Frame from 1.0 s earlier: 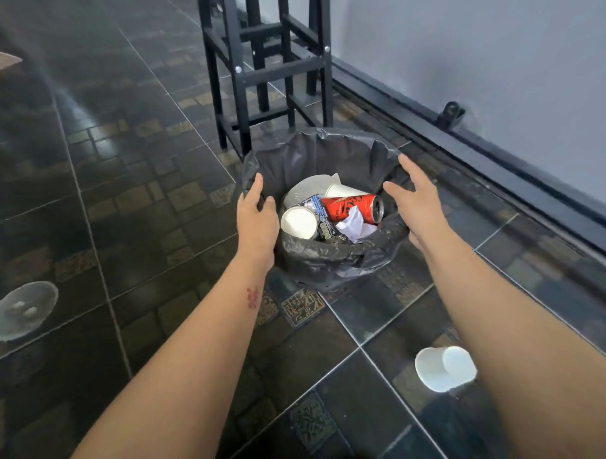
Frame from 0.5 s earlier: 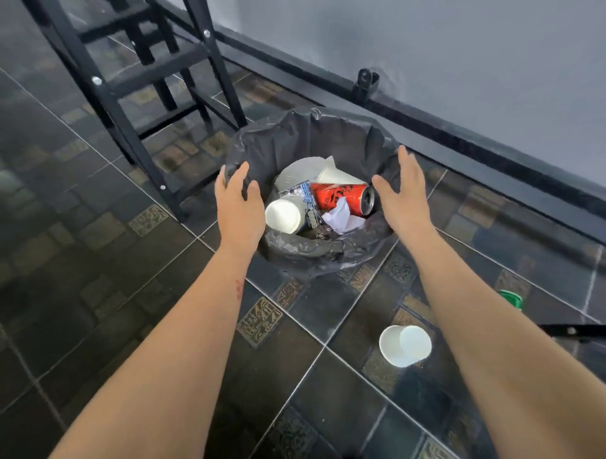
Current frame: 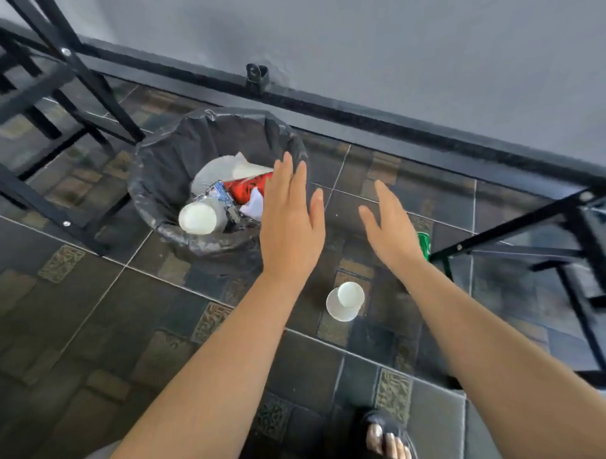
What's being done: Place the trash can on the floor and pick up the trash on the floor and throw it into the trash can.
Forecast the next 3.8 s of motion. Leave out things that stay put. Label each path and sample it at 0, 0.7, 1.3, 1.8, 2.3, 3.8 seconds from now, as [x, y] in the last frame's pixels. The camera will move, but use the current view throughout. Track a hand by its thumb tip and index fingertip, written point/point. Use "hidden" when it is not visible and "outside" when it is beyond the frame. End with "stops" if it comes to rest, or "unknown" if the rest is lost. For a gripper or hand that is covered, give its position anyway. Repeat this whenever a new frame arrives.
trash can with black liner: [218, 189] [218, 189] [218, 189] [218, 189] [218, 189] [221, 148]
white paper cup: [346, 301] [357, 293] [366, 222] [233, 159] [204, 177] [150, 137]
green soda can: [423, 245] [411, 252] [400, 203] [292, 130] [240, 161] [228, 119]
left hand: [317, 189]/[301, 162] [364, 301]/[358, 269] [371, 240]/[359, 211] [246, 185]/[217, 153] [209, 172]/[189, 148] [97, 154]/[80, 114]
right hand: [363, 206]/[379, 179] [398, 274]/[404, 249] [395, 231]/[418, 198] [297, 161]/[314, 125] [241, 165]/[248, 132] [323, 113]/[333, 69]

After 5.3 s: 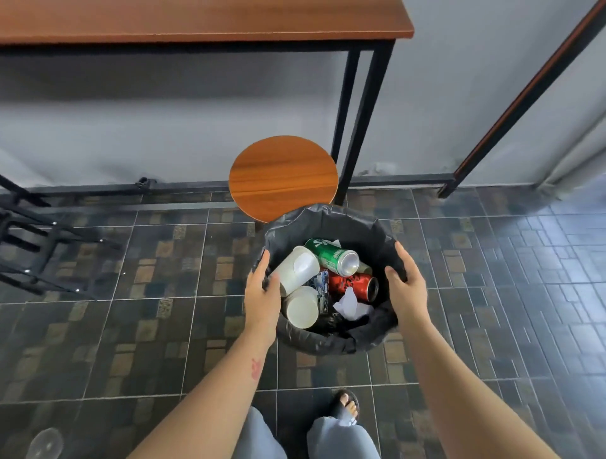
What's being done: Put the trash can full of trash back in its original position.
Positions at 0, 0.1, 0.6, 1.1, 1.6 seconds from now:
trash can with black liner: [329, 279] [361, 270] [425, 206] [432, 171] [406, 185]
white paper cup: [294, 270] [326, 261] [396, 199] [411, 170] [391, 187]
green soda can: [332, 256] [364, 249] [426, 189] [428, 158] [402, 175]
left hand: [275, 272]/[268, 248] [308, 261]/[300, 238] [386, 197]/[374, 185] [405, 170]/[390, 165] [383, 190]/[373, 188]
right hand: [389, 268]/[396, 243] [418, 261]/[425, 237] [470, 200]/[474, 182] [461, 160]/[460, 147] [427, 171]/[424, 161]

